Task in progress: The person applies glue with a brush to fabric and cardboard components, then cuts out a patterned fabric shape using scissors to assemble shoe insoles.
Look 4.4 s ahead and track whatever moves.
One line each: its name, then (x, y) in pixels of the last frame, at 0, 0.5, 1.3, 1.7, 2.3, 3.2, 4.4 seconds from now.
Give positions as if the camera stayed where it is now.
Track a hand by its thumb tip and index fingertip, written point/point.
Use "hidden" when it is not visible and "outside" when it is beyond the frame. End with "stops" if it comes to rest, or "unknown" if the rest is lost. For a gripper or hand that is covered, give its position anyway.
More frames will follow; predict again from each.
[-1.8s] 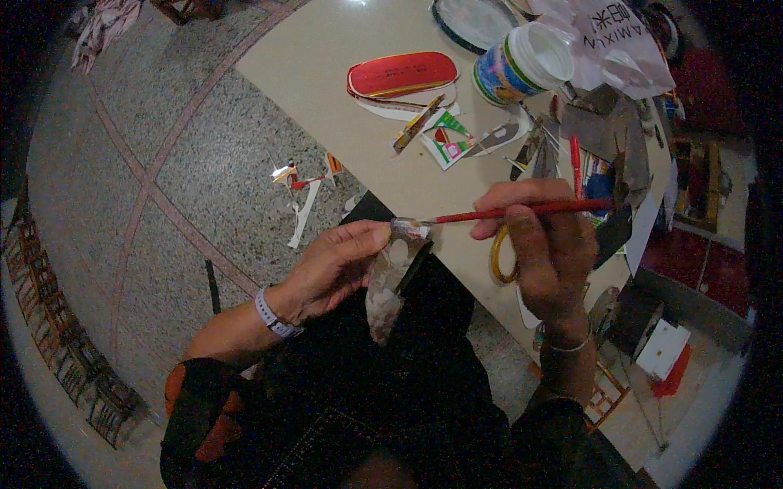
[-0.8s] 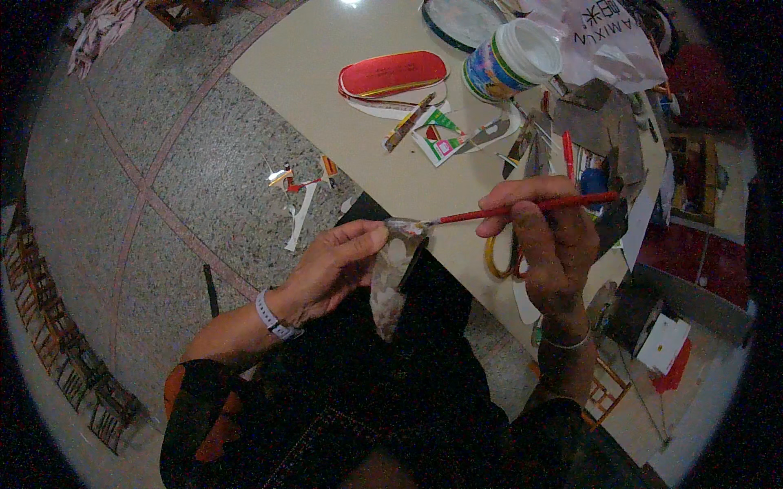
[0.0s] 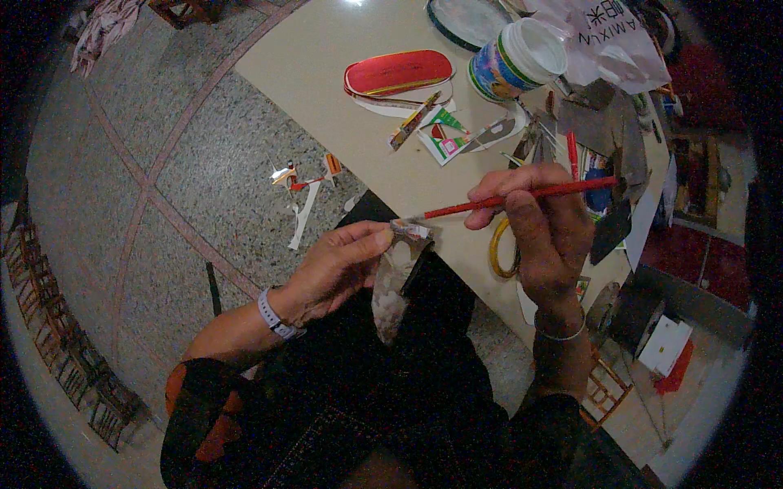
red-handled glue brush: (507, 199) (506, 204) (535, 217) (666, 183) (599, 88) (591, 100) (591, 100)
left hand: (383, 235)/(397, 233) (381, 234)/(399, 234) (378, 234)/(393, 234) (385, 236)/(398, 238) (363, 216)/(385, 217) (366, 232)/(396, 226) (384, 245)/(401, 225)
right hand: (516, 190)/(500, 185) (514, 200)/(502, 192) (547, 212)/(533, 204) (685, 198)/(672, 170) (588, 85)/(582, 64) (538, 156)/(542, 139) (444, 249)/(449, 241)

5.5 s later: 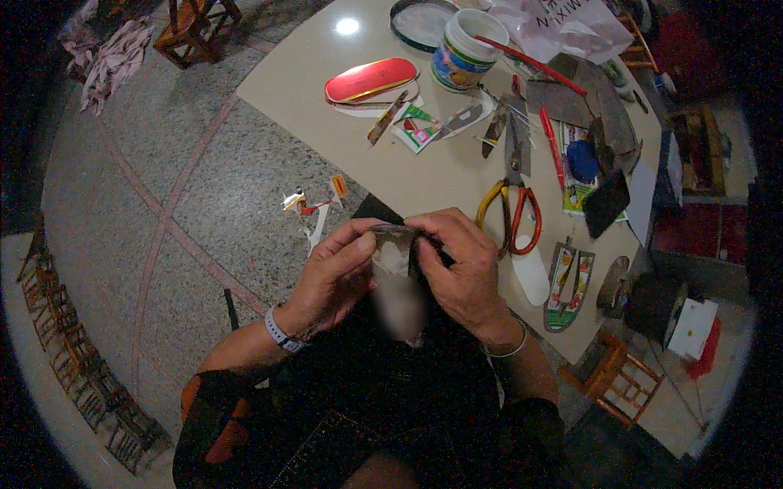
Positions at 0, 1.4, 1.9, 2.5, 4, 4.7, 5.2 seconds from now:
small patterned fabric shoe with red barcode sole: (399, 279) (408, 332) (403, 327) (386, 316) (368, 281) (381, 281) (414, 276)
left hand: (366, 237)/(383, 225) (391, 297)/(406, 282) (379, 288)/(397, 275) (357, 275)/(376, 255) (339, 245)/(359, 233) (358, 248)/(369, 231) (362, 245)/(373, 215)
right hand: (422, 242)/(416, 220) (427, 296)/(407, 284) (407, 287)/(400, 267) (391, 273)/(390, 247) (389, 246)/(363, 213) (391, 244)/(368, 221) (399, 241)/(400, 217)

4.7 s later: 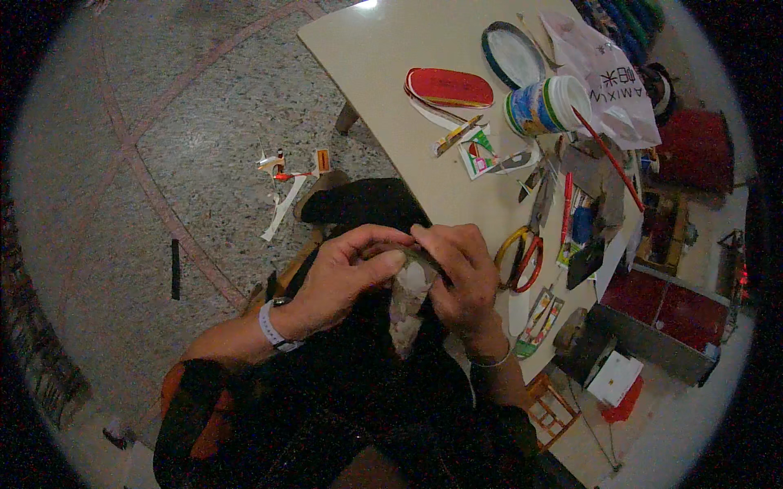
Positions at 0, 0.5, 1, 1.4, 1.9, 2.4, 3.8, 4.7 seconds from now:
small patterned fabric shoe with red barcode sole: (412, 297) (450, 301) (472, 303) (482, 305) (481, 307) (488, 306) (479, 305) (484, 297)
left hand: (396, 258)/(404, 240) (410, 259)/(421, 229) (440, 301)/(462, 237) (444, 335)/(472, 256) (446, 316)/(480, 256) (446, 316)/(471, 245) (431, 288)/(482, 257) (418, 278)/(468, 235)
right hand: (427, 261)/(418, 235) (438, 261)/(446, 239) (456, 259)/(461, 237) (466, 259)/(470, 235) (470, 264)/(474, 237) (464, 262)/(481, 231) (453, 261)/(456, 232) (457, 255)/(468, 224)

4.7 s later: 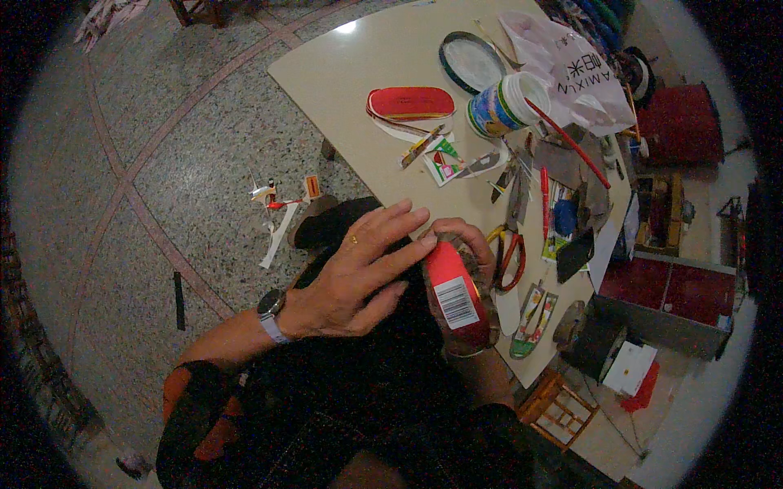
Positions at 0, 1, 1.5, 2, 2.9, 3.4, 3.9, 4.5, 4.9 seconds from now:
red-handled glue brush: (568, 137) (568, 137) (568, 137) (568, 137) (590, 145) (611, 125) (635, 156) (511, 253) (505, 254)
small patterned fabric shoe with red barcode sole: (459, 295) (460, 288) (450, 285) (386, 274) (404, 278) (412, 283) (406, 287) (414, 292) (413, 296)
left hand: (394, 283)/(432, 237) (415, 298)/(438, 206) (408, 290)/(432, 191) (338, 249)/(387, 182) (365, 249)/(405, 207) (369, 246)/(418, 209) (363, 255)/(418, 206) (370, 258)/(424, 206) (367, 263)/(426, 209)
right hand: (429, 258)/(438, 227) (410, 260)/(417, 232) (407, 274)/(410, 224) (533, 195)/(545, 174) (575, 141)/(572, 131) (606, 130)/(597, 119) (638, 163)/(632, 148) (551, 268)/(541, 250) (536, 278)/(528, 255)

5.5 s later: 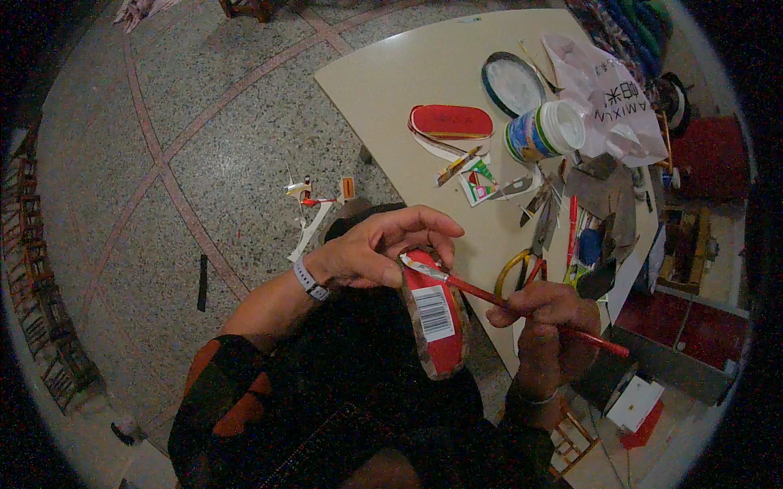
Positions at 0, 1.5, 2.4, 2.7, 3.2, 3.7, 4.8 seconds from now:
red-handled glue brush: (514, 306) (529, 305) (548, 302) (551, 314) (539, 313) (536, 315) (645, 313)
small patterned fabric shoe with red barcode sole: (434, 313) (439, 313) (442, 308) (451, 294) (454, 284) (453, 285) hidden
left hand: (398, 285)/(457, 231) (414, 303)/(460, 239) (415, 304)/(458, 232) (424, 298)/(456, 218) (428, 297)/(457, 210) (429, 302)/(457, 214) (466, 343)/(499, 339)
right hand: (540, 337)/(542, 311) (560, 322)/(556, 304) (581, 319)/(577, 303) (578, 340)/(573, 322) (564, 350)/(564, 324) (554, 342)/(554, 317) (659, 348)/(672, 326)

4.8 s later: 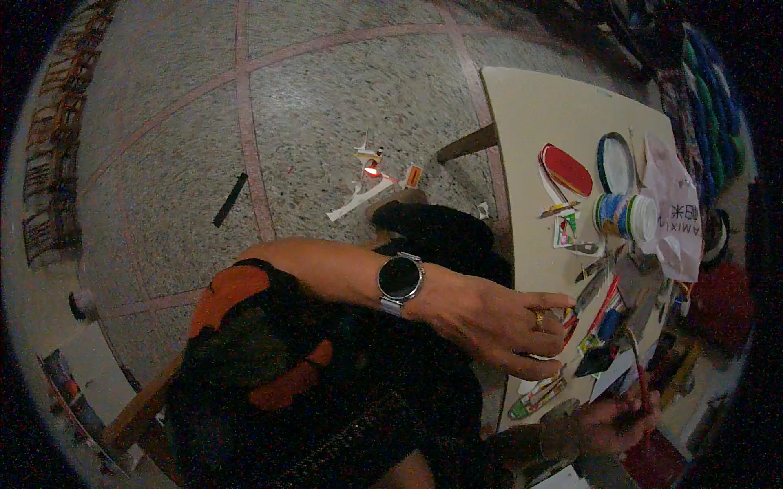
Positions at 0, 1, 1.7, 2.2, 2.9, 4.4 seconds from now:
red-handled glue brush: (644, 389) (570, 293) (538, 295) (524, 283) (523, 286) (551, 380)
small patterned fabric shoe with red barcode sole: hidden (482, 290) (444, 294) (448, 284) (448, 294) (438, 276)
left hand: (520, 358)/(551, 364) (445, 262)/(470, 243) (396, 283)/(411, 218) (408, 299)/(406, 214) (431, 329)/(466, 251) (446, 310)/(468, 238)
right hand: (641, 423)/(655, 410) (520, 315)/(554, 294) (468, 354)/(528, 283) (466, 334)/(530, 259) (465, 331)/(533, 258) (570, 420)/(604, 377)

